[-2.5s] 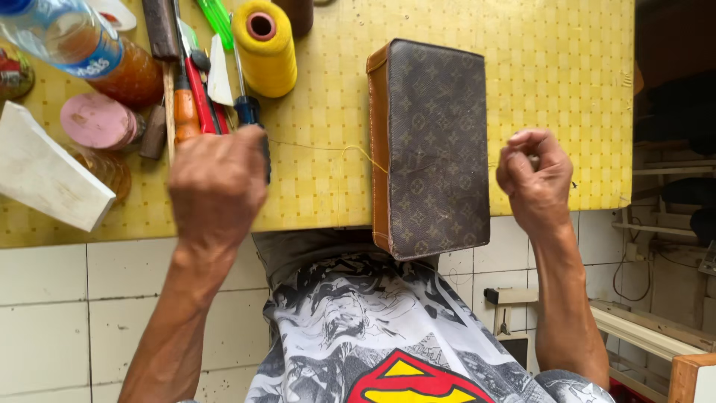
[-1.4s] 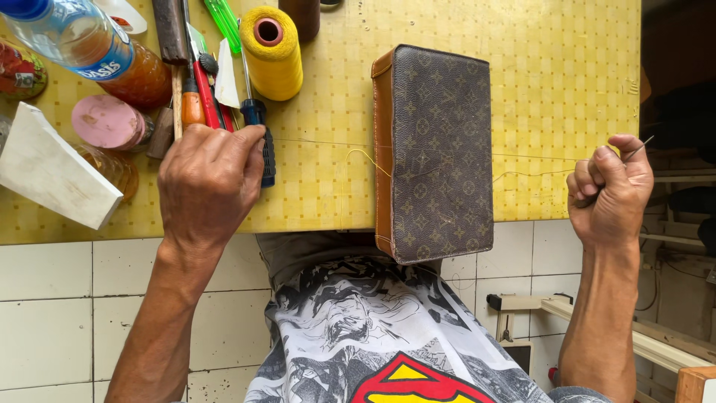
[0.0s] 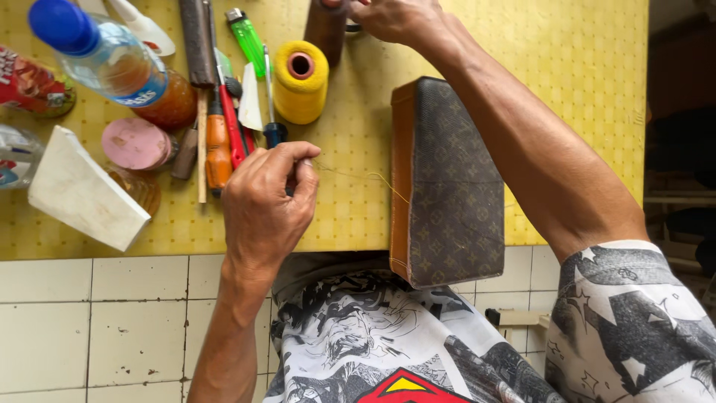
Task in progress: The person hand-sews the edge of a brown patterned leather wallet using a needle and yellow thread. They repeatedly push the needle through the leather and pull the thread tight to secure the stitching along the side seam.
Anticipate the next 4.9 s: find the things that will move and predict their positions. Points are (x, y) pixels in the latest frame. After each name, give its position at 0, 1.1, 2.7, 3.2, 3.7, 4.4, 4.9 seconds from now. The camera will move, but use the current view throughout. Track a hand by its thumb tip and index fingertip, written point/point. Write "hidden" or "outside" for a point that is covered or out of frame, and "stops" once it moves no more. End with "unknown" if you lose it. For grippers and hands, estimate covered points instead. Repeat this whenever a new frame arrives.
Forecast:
red and black handled scissors: (354, 22) (474, 243) (448, 49) (405, 50) (364, 52) hidden hidden
left hand: (301, 161)/(313, 153) (292, 170)/(306, 163) (269, 337)/(270, 328) (268, 304)/(270, 295) (334, 231)/(328, 221) (403, 197)/(403, 190) (387, 218)/(382, 197)
right hand: (348, 5)/(373, 14) (476, 306)/(451, 281) (445, 24)/(457, 48) unknown

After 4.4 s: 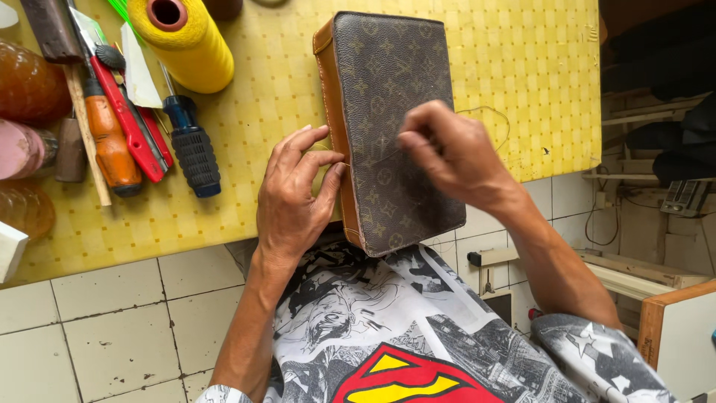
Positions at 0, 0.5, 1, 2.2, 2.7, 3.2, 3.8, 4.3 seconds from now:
brown patterned leather wallet: (389, 132) (389, 132) (398, 131) (397, 128) (381, 132) (446, 139) (453, 142) (446, 144)
sewing awl needle with dark handle: hidden (573, 192) (396, 166) (372, 163) (412, 167) (494, 176) (506, 177) (490, 174)
left hand: (344, 164)/(342, 156) (327, 190)/(319, 168) (352, 179)/(352, 152) (352, 177)/(351, 143) (376, 176)/(369, 132) (461, 192)/(460, 142) (475, 189)/(475, 159) (464, 187)/(462, 163)
right hand: (407, 138)/(407, 135) (554, 187)/(569, 175) (399, 189)/(392, 155) (376, 175)/(378, 160) (431, 175)/(414, 164) (491, 200)/(493, 177) (504, 186)/(508, 174) (492, 180)/(489, 173)

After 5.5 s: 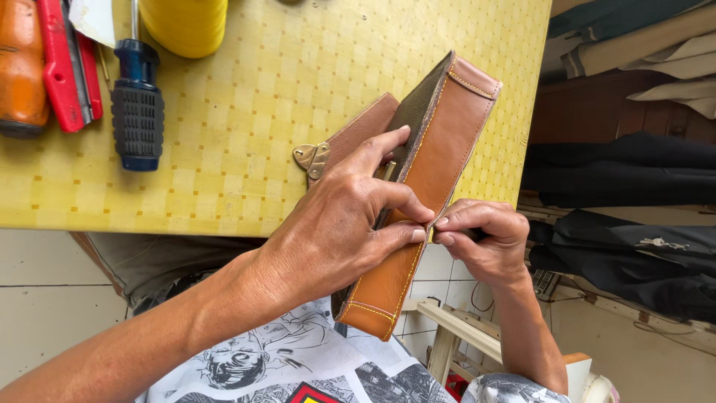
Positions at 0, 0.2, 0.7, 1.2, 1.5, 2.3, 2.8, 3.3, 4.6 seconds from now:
brown patterned leather wallet: (418, 193) (419, 192) (408, 193) (371, 170) stops
sewing awl needle with dark handle: (445, 228) (442, 227) (429, 222) (358, 194) (342, 189) (333, 184) (338, 184) (346, 194) (370, 202)
length of yellow thread: hidden hidden hidden (337, 193) (306, 192) (315, 183) (317, 184) (312, 189) (331, 179)
left hand: (427, 234)/(432, 223) (422, 234)/(432, 224) (410, 229)/(417, 215) (338, 202)/(340, 196) (287, 209)/(285, 208) (310, 189)/(315, 179) (304, 190)/(315, 186) (307, 187)/(316, 184) (284, 159)/(296, 158)
right hand: (440, 237)/(441, 226) (435, 232)/(440, 227) (428, 229)/(430, 221) (359, 202)/(367, 196) (335, 197)/(344, 190) (339, 193)/(342, 183) (338, 187)/(348, 186) (331, 190)/(362, 205) (376, 207)/(375, 204)

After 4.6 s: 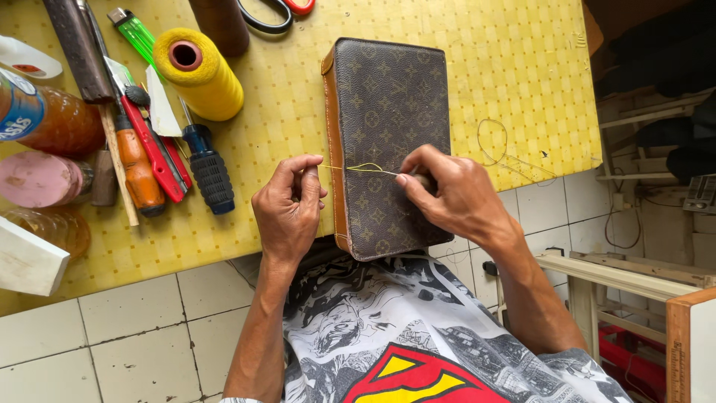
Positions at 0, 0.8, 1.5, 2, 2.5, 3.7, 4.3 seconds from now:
sewing awl needle with dark handle: (398, 175) (378, 176) (385, 176) hidden hidden (378, 153) (374, 161)
length of yellow thread: (356, 168) (352, 169) (345, 171) (342, 172) (351, 172) (334, 170) (331, 160)
left hand: (312, 166)/(320, 162) (318, 170)/(325, 164) (284, 167)/(288, 158) (274, 171)/(275, 162) (274, 239)/(263, 227) (325, 171)/(316, 171) (323, 157)/(308, 173)
right hand: (405, 178)/(404, 175) (377, 179)/(385, 180) (381, 176)/(387, 178) (542, 120)/(532, 129) (688, 163)/(668, 157) (364, 156)/(361, 154) (357, 159)/(357, 160)

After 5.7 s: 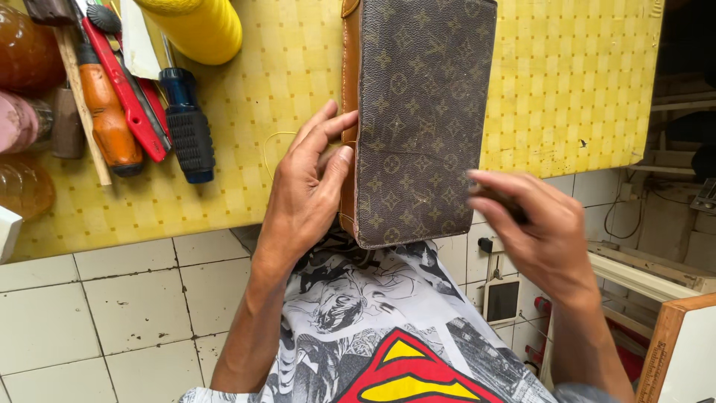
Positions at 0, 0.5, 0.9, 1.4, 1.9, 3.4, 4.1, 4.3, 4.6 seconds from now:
brown patterned leather wallet: (416, 112) (418, 108) (414, 113) (447, 139) (458, 140) (437, 133) (449, 136) stops
sewing awl needle with dark handle: (479, 188) (377, 145) (382, 146) (494, 171) (510, 171) (464, 158) (479, 164) (483, 165) (490, 168)
left hand: (346, 152)/(357, 115) (351, 152)/(358, 117) (359, 157)/(362, 120) (470, 190)/(471, 140) (489, 183)/(493, 145) (434, 178)/(444, 147) (453, 184)/(456, 152) stops
right hand: (471, 211)/(469, 179) (392, 166)/(383, 143) (403, 166)/(389, 143) (506, 194)/(494, 172) (512, 183)/(508, 168) (472, 162)/(478, 157) (489, 179)/(487, 169) (496, 185)/(495, 169) (491, 180)/(499, 171)

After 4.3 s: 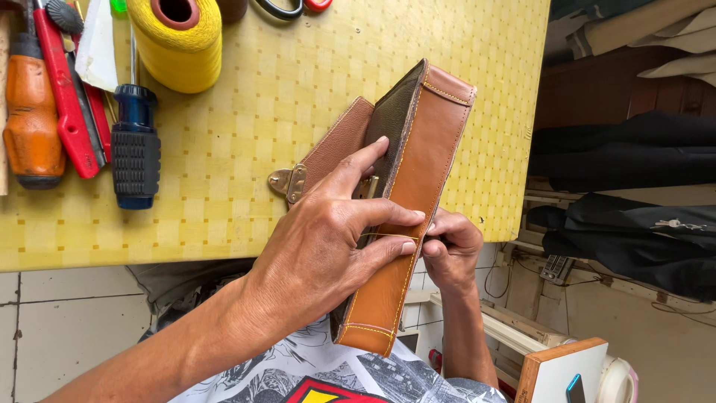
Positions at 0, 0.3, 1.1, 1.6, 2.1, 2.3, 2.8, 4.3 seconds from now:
brown patterned leather wallet: (405, 204) (402, 202) (376, 194) (369, 176) stops
sewing awl needle with dark handle: (422, 230) (427, 233) (403, 220) (380, 195) (337, 183) (332, 183) (335, 182) (375, 169)
length of yellow thread: (389, 235) (389, 235) (389, 235) (344, 190) (284, 180) (291, 175) (303, 171) (334, 159)
left hand: (414, 244)/(417, 221) (411, 245)/(416, 219) (381, 233)/(391, 207) (359, 206)/(366, 182) (251, 195)/(254, 199) (265, 172)/(270, 164) (302, 185)/(307, 177) (299, 179)/(308, 177)
right hand: (430, 247)/(429, 234) (428, 243)/(433, 236) (406, 229)/(415, 223) (378, 203)/(389, 200) (337, 193)/(342, 187) (335, 190)/(341, 182) (341, 191)/(341, 180) (380, 163)/(366, 180)

